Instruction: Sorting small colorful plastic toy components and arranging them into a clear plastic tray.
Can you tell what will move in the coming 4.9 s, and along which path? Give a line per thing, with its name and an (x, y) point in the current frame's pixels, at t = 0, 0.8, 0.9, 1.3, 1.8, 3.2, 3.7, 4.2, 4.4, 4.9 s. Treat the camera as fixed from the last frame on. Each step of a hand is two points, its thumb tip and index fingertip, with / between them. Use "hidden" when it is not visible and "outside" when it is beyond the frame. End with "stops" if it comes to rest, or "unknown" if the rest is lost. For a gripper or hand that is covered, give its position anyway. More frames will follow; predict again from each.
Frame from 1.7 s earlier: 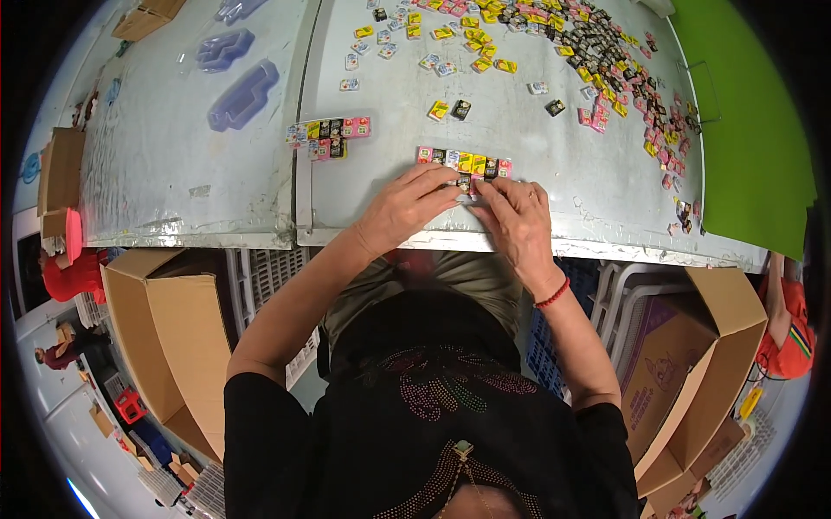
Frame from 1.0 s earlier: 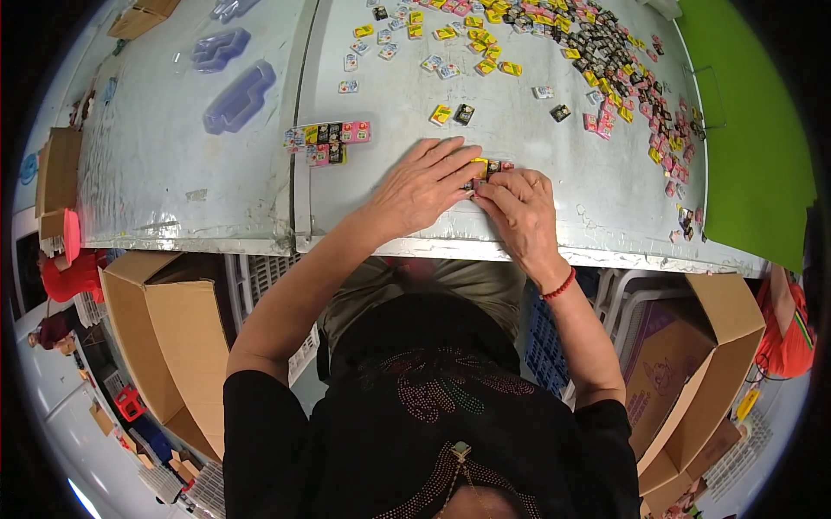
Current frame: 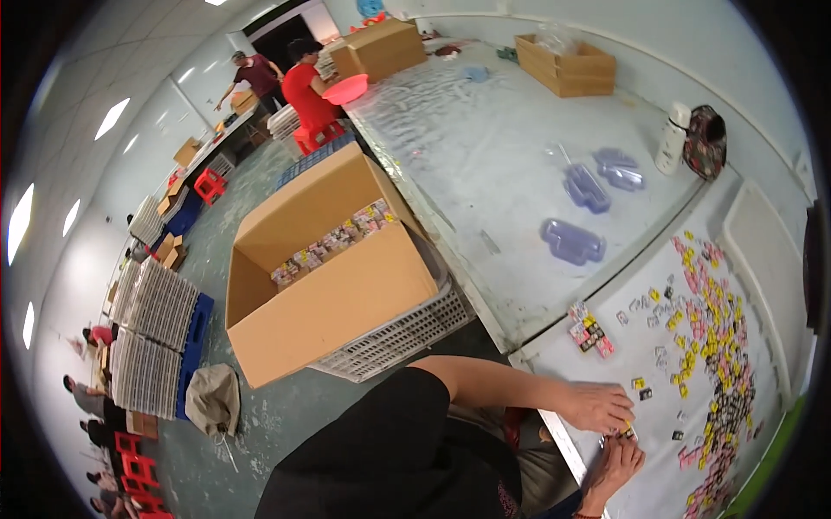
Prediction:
clear tray filled with colorful pieces: (625, 429) (628, 429) (628, 430) (626, 429) (626, 430) (624, 424) (593, 327) stops
left hand: (607, 436)/(621, 428) (609, 432)/(624, 424) (609, 432)/(624, 423) (609, 432)/(627, 422) (592, 454)/(627, 437) (616, 388)/(625, 379) (576, 290)/(581, 283) (574, 288)/(578, 279) (575, 258)/(580, 247) (569, 245)/(569, 241)
right hand: (611, 443)/(615, 439) (603, 437)/(613, 433) (603, 437)/(614, 433) (612, 445)/(619, 436) (635, 452)/(642, 445) (635, 454)/(643, 447) (616, 362)/(625, 351) (610, 361)/(621, 353) (608, 381)/(620, 372) (599, 396)/(609, 386)

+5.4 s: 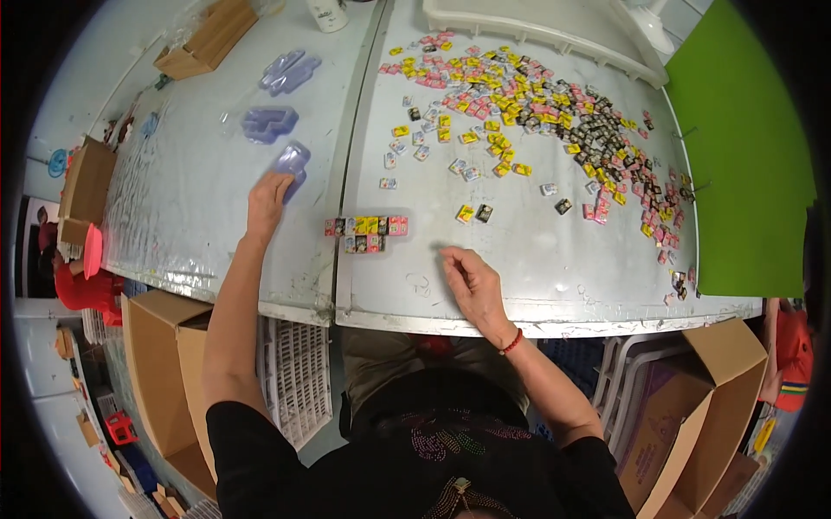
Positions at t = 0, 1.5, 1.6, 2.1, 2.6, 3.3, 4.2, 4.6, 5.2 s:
clear plastic tray: (288, 169) (486, 263) stops
stack of bluish plastic trays: (288, 173) (269, 179) stops
left hand: (286, 181)/(289, 176) (469, 234)/(462, 189) (445, 145)/(426, 109) (426, 64)/(407, 44) (463, 94)/(463, 81) (472, 293)/(478, 254) (482, 222)/(489, 207) (485, 211)/(487, 191) (500, 221)/(500, 200)
right hand: (447, 267)/(445, 252) (530, 134)/(542, 113) (521, 108)/(532, 87) (442, 54)/(445, 40) (498, 101)/(490, 86) (507, 232)/(511, 194) (531, 208)/(535, 195) (532, 214)/(533, 195) (521, 215)/(521, 190)

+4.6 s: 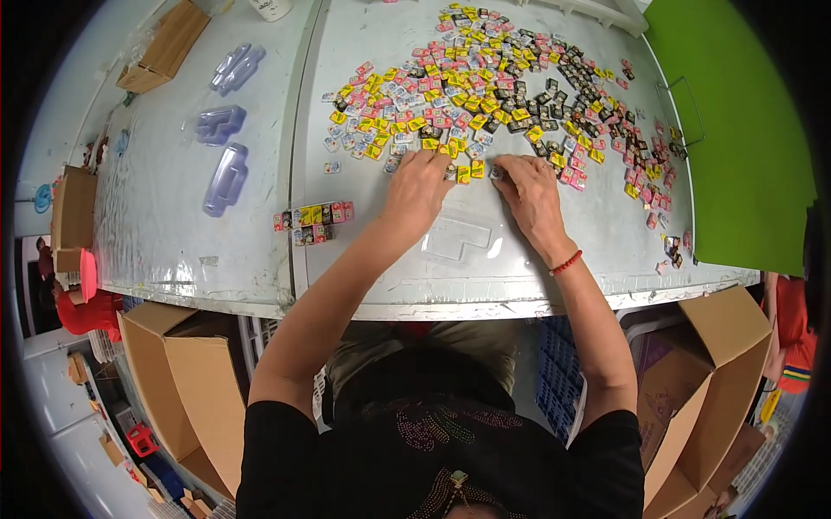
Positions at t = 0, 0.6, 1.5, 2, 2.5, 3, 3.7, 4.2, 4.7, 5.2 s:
yellow toy piece: (464, 174) (467, 177) (426, 223) (427, 226) (429, 224) (435, 225) (433, 236) stops
yellow toy piece: (478, 169) (478, 168) (451, 232) (441, 224) (443, 227) (447, 230) (447, 239) stops
black toy piece: (451, 173) (456, 179) hidden hidden (418, 223) (423, 223) hidden hidden hidden hidden
white and blue toy piece: (496, 171) (491, 170) (467, 205) (453, 226) (456, 228) (459, 231) (456, 239) stops
pink toy piece: hidden hidden hidden hidden hidden hidden (567, 177) (567, 177) (560, 176) (551, 186)
left hand: (445, 182)/(446, 160) (463, 191)/(460, 168) (426, 233)/(431, 216) (428, 238)/(428, 220) (421, 236)/(419, 221) (421, 234)/(421, 223) (432, 249)/(438, 224) (541, 187)/(555, 171) (539, 181)/(550, 163) (546, 196)/(551, 181)
right hand: (500, 181)/(498, 160) (487, 183)/(484, 155) (457, 236)/(457, 217) (457, 236)/(457, 217) (461, 239)/(462, 225) (464, 241)/(465, 225) (488, 241)/(497, 221) (567, 197)/(577, 179) (569, 197)/(577, 182) (563, 207)/(579, 179)

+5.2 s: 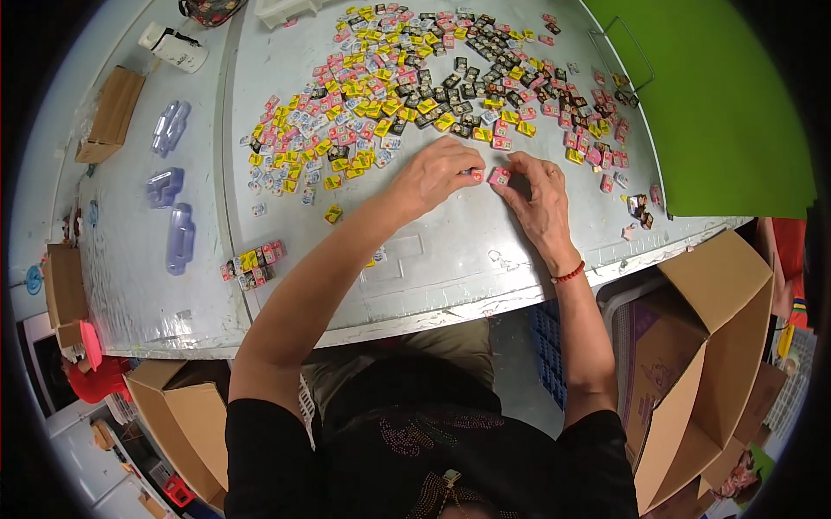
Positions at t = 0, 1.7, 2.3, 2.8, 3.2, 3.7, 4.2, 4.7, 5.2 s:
pink toy piece: (499, 176) (468, 249) (489, 236) (489, 220) (480, 185) (554, 208) (592, 214) (625, 219) (625, 219)
pink toy piece: (475, 173) (461, 185) (461, 185) (461, 185) (463, 184) (462, 193) hidden hidden hidden
black toy piece: (464, 171) (446, 183) (446, 183) (446, 183) (449, 182) hidden hidden hidden hidden
white-backed toy piece: hidden (621, 179) (621, 179) (621, 179) (621, 179) (621, 179) (621, 179) (621, 179) (591, 186)
left hand: (476, 183)/(479, 166) (454, 258)/(462, 233) (477, 250)/(483, 228) (466, 225)/(467, 206) (443, 194)/(450, 166) (463, 205)/(474, 176) (441, 199)/(450, 182) (437, 194)/(446, 181) (425, 205)/(441, 186)
right hand: (499, 190)/(509, 157) (471, 262)/(473, 228) (485, 250)/(494, 222) (491, 226)/(496, 204) (478, 193)/(483, 174) (551, 215)/(560, 198) (592, 190)/(620, 172) (540, 114)/(585, 112) (600, 176)/(620, 158)

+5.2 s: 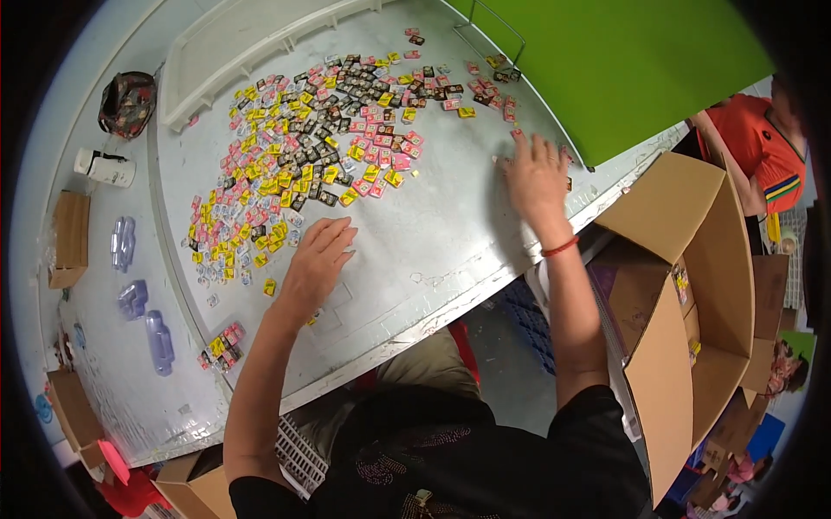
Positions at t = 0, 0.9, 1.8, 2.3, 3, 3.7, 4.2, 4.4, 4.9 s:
pink toy piece: hidden (341, 254) (298, 296) (329, 306) (326, 311) stops
black toy piece: hidden hidden (292, 300) (304, 305) (320, 312) (326, 307) (324, 310) stops
white-backed toy piece: (491, 177) (423, 224) hidden hidden hidden hidden hidden hidden (331, 308)
left hand: (346, 253)/(352, 232) (350, 255)/(348, 239) (318, 290)/(311, 275) (345, 302)/(340, 289) (339, 312)/(326, 296) (342, 308)/(335, 300) (326, 313)/(322, 300) (322, 311)/(316, 289) (339, 335)/(301, 296)
right hand: (504, 162)/(518, 136) (452, 220)/(442, 194) (450, 214)/(443, 197) (365, 287)/(351, 277) (360, 299)/(346, 289) (357, 301)/(348, 290) (347, 327)/(325, 296) (340, 342)/(324, 292) (373, 319)/(363, 266)

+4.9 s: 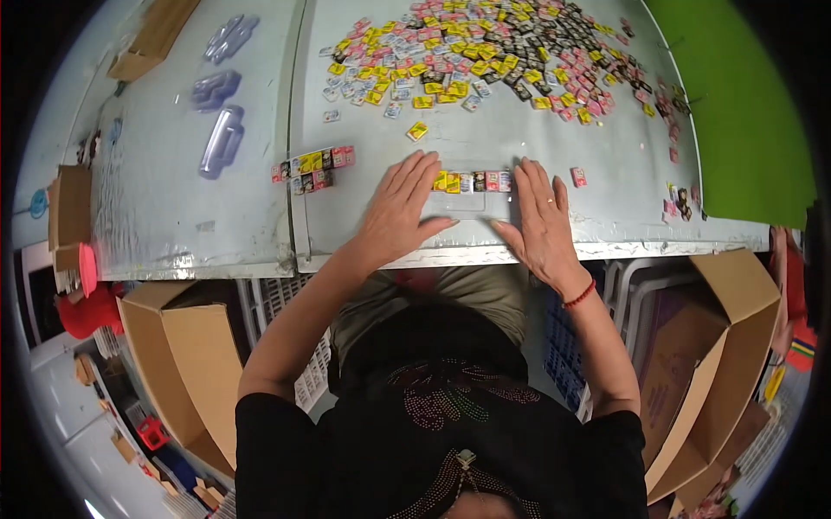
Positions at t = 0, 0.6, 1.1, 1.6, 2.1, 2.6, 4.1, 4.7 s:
black toy piece: hidden hidden hidden hidden (520, 127) (520, 127) (520, 125) (514, 151)
pink toy piece: hidden hidden hidden hidden (536, 144) (542, 142) (545, 155) (536, 165)
left hand: (445, 219)/(436, 160) (452, 201)/(453, 159) (456, 205)/(463, 164) (507, 117)/(515, 95) (483, 138)/(493, 121) (496, 143)/(505, 122) (508, 136)/(521, 119) (503, 164)/(525, 145)
right hand: (495, 221)/(518, 167) (468, 231)/(482, 174) (468, 233)/(483, 175) (520, 124)/(544, 95) (580, 162)/(582, 139) (544, 149)/(549, 134) (547, 164)/(552, 147) (534, 172)/(539, 158)

